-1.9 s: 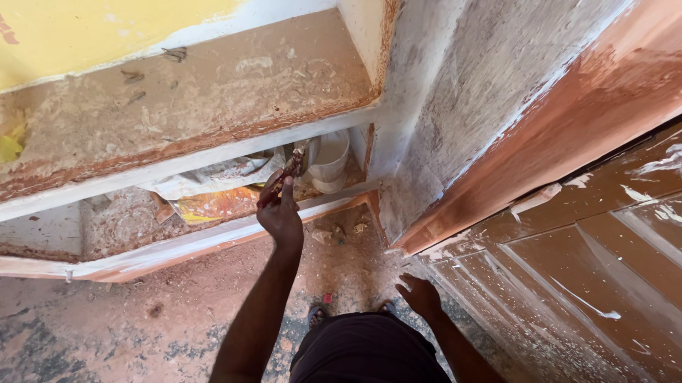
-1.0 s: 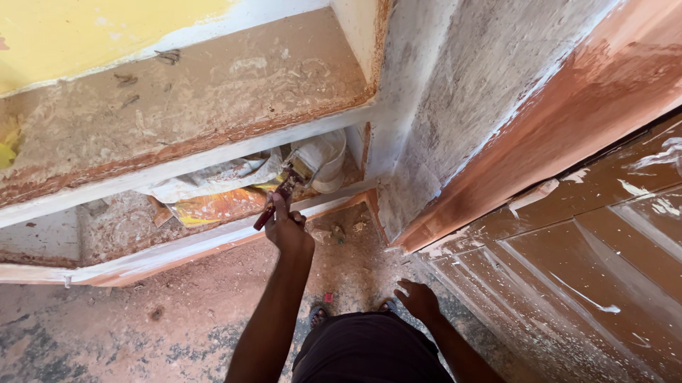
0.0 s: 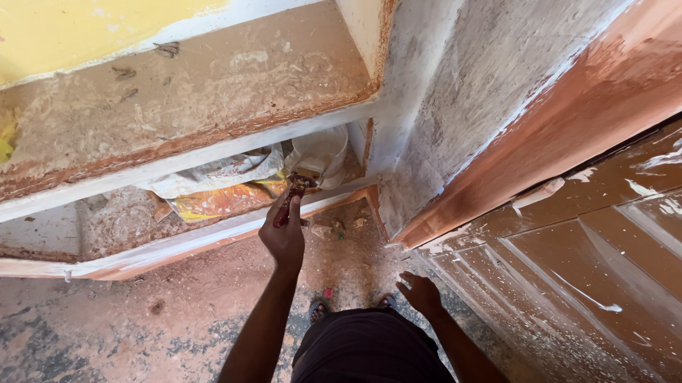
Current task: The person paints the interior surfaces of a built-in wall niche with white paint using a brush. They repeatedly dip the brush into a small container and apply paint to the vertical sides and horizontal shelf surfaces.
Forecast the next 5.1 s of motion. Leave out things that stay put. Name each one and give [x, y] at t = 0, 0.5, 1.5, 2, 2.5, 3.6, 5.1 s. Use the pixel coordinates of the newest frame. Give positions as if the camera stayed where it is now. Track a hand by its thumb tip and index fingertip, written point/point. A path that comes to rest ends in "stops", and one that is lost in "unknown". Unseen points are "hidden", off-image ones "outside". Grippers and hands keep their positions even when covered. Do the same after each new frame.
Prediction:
paintbrush with dark red handle: [299, 184] [293, 188] [306, 183] [333, 188] [370, 161] [148, 239] [188, 213]
left hand: [296, 201]/[288, 189] [286, 206]/[278, 195] [307, 199]/[291, 188] [323, 218]/[315, 205] [357, 190]/[352, 177] [158, 275]/[148, 273] [191, 243]/[184, 243]
right hand: [391, 281]/[396, 272] [388, 279]/[393, 269] [392, 280]/[396, 269] [390, 278]/[394, 268] [406, 198]/[419, 174] [367, 189]/[377, 159] [346, 193]/[350, 161]

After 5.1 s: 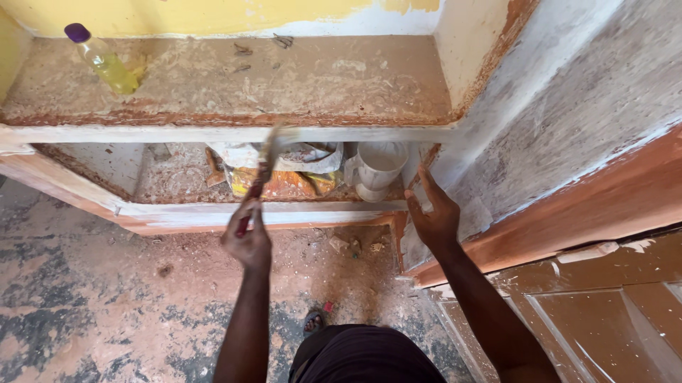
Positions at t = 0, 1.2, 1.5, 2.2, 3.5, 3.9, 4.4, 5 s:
paintbrush with dark red handle: [262, 176] [354, 185] [264, 174] [179, 178] [59, 192] [113, 185] [181, 196] [37, 197]
left hand: [256, 202]/[251, 200] [343, 211]/[343, 208] [250, 203]/[243, 202] [190, 203]/[191, 205] [63, 216]/[57, 217] [126, 205]/[126, 204] [169, 228]/[164, 225] [40, 222]/[37, 222]
right hand: [408, 195]/[421, 168] [402, 215]/[416, 188] [405, 216]/[418, 190] [332, 187]/[337, 146] [324, 161]/[329, 125] [311, 161]/[321, 125] stops

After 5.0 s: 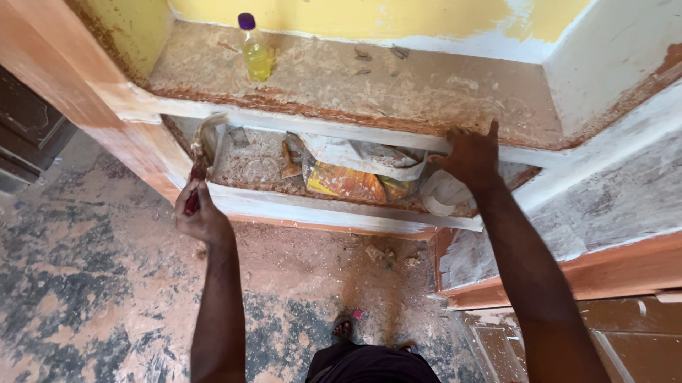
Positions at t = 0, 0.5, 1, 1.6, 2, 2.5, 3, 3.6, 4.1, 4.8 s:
paintbrush with dark red handle: [200, 160] [375, 226] [509, 225] [514, 182] [497, 173] [488, 176] [492, 177] [529, 192] [548, 197] [524, 192]
left hand: [198, 182]/[196, 182] [368, 244]/[368, 240] [496, 257]/[508, 232] [481, 135]/[462, 139] [478, 135]/[465, 134] [476, 136]/[465, 133] [477, 138]/[468, 132] [477, 138]/[468, 131] [469, 146]/[463, 137] [470, 143]/[465, 130]
right hand: [431, 162]/[448, 133] [386, 256]/[396, 230] [490, 240]/[500, 231] [514, 186]/[517, 181] [498, 166]/[498, 165] [483, 172]/[489, 171] [491, 172]/[496, 169] [534, 205]/[542, 194] [559, 212]/[568, 201] [545, 198]/[540, 206]

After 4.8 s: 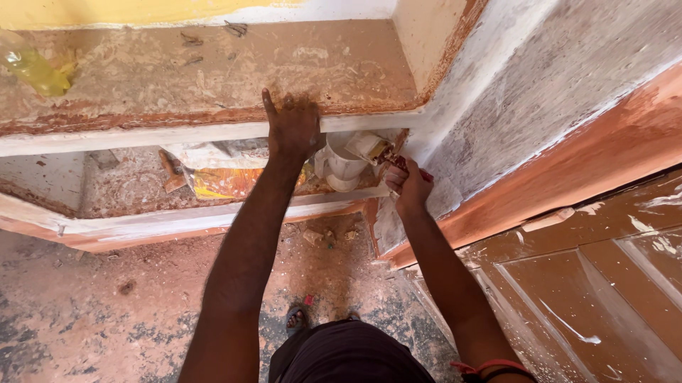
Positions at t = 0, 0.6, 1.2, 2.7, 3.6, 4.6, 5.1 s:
paintbrush with dark red handle: [389, 156] [400, 166] [369, 166] [387, 178] [396, 168] [481, 132] [444, 178]
left hand: [317, 118]/[310, 105] [318, 123]/[310, 108] [318, 124]/[310, 105] [333, 183]/[326, 153] [330, 188]/[325, 155] [403, 114]/[426, 88] [410, 125]/[431, 98]
right hand: [408, 158]/[405, 167] [430, 171]/[419, 173] [373, 186]/[378, 182] [398, 205]/[397, 193] [424, 180]/[414, 181] [464, 181]/[479, 165] [435, 208]/[445, 190]

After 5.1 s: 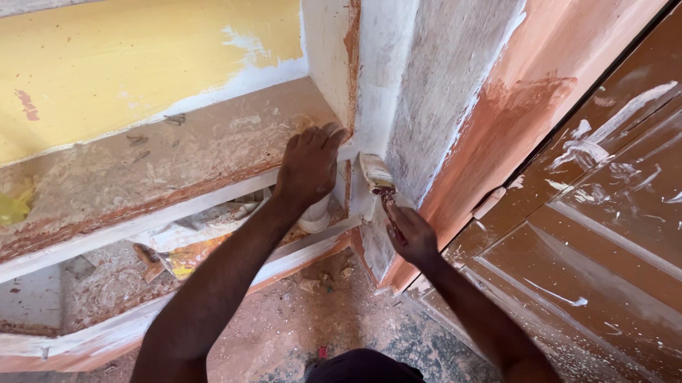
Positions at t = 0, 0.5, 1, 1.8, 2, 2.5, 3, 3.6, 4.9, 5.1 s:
paintbrush with dark red handle: [385, 193] [410, 85] [391, 176] [424, 77] [393, 133] [388, 179] [445, 30] [409, 140] outside [423, 42]
left hand: [332, 157]/[341, 130] [351, 135]/[361, 102] [352, 131]/[358, 94] [352, 128]/[355, 90] [349, 131]/[352, 91] [351, 127]/[358, 83] [347, 103]/[355, 56] [337, 112]/[346, 66] [333, 129]/[341, 83] [339, 128]/[347, 82]
right hand: [386, 221]/[389, 202] [417, 120]/[419, 95] [390, 207]/[392, 188] [424, 130]/[433, 107] [396, 175]/[394, 159] [394, 203]/[384, 183] [436, 90]/[450, 62] [413, 176]/[414, 156] [449, 64]/[463, 27] [419, 96]/[425, 65]

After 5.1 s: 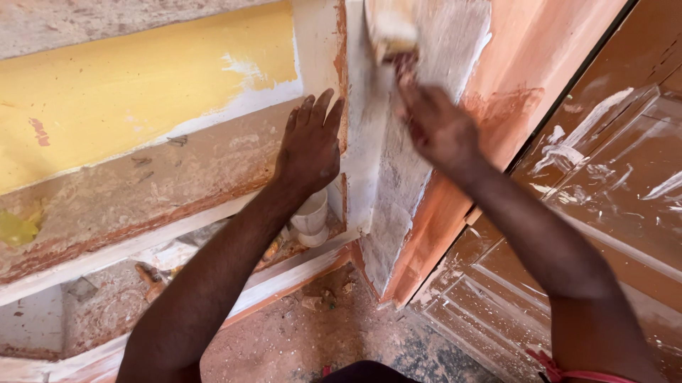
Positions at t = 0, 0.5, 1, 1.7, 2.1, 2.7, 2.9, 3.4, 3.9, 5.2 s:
paintbrush with dark red handle: [402, 62] [389, 156] [426, 21] [402, 58] [381, 96] [391, 76] [395, 54] [402, 88] [380, 166] [384, 160]
left hand: [330, 143]/[336, 100] [330, 139]/[334, 97] [322, 137]/[328, 94] [317, 139]/[322, 96] [318, 150]/[323, 107] [321, 140]/[323, 92] [346, 127]/[348, 78] [342, 133]/[345, 84] [325, 145]/[328, 102] [340, 164]/[342, 120]
right hand: [402, 111]/[405, 82] [394, 175]/[387, 160] [413, 39]/[420, 3] [402, 119]/[407, 88] [382, 142]/[381, 113] [387, 134]/[393, 109] [389, 105]/[402, 80] [400, 136]/[408, 113] [380, 193]/[383, 170] [390, 177]/[381, 165]

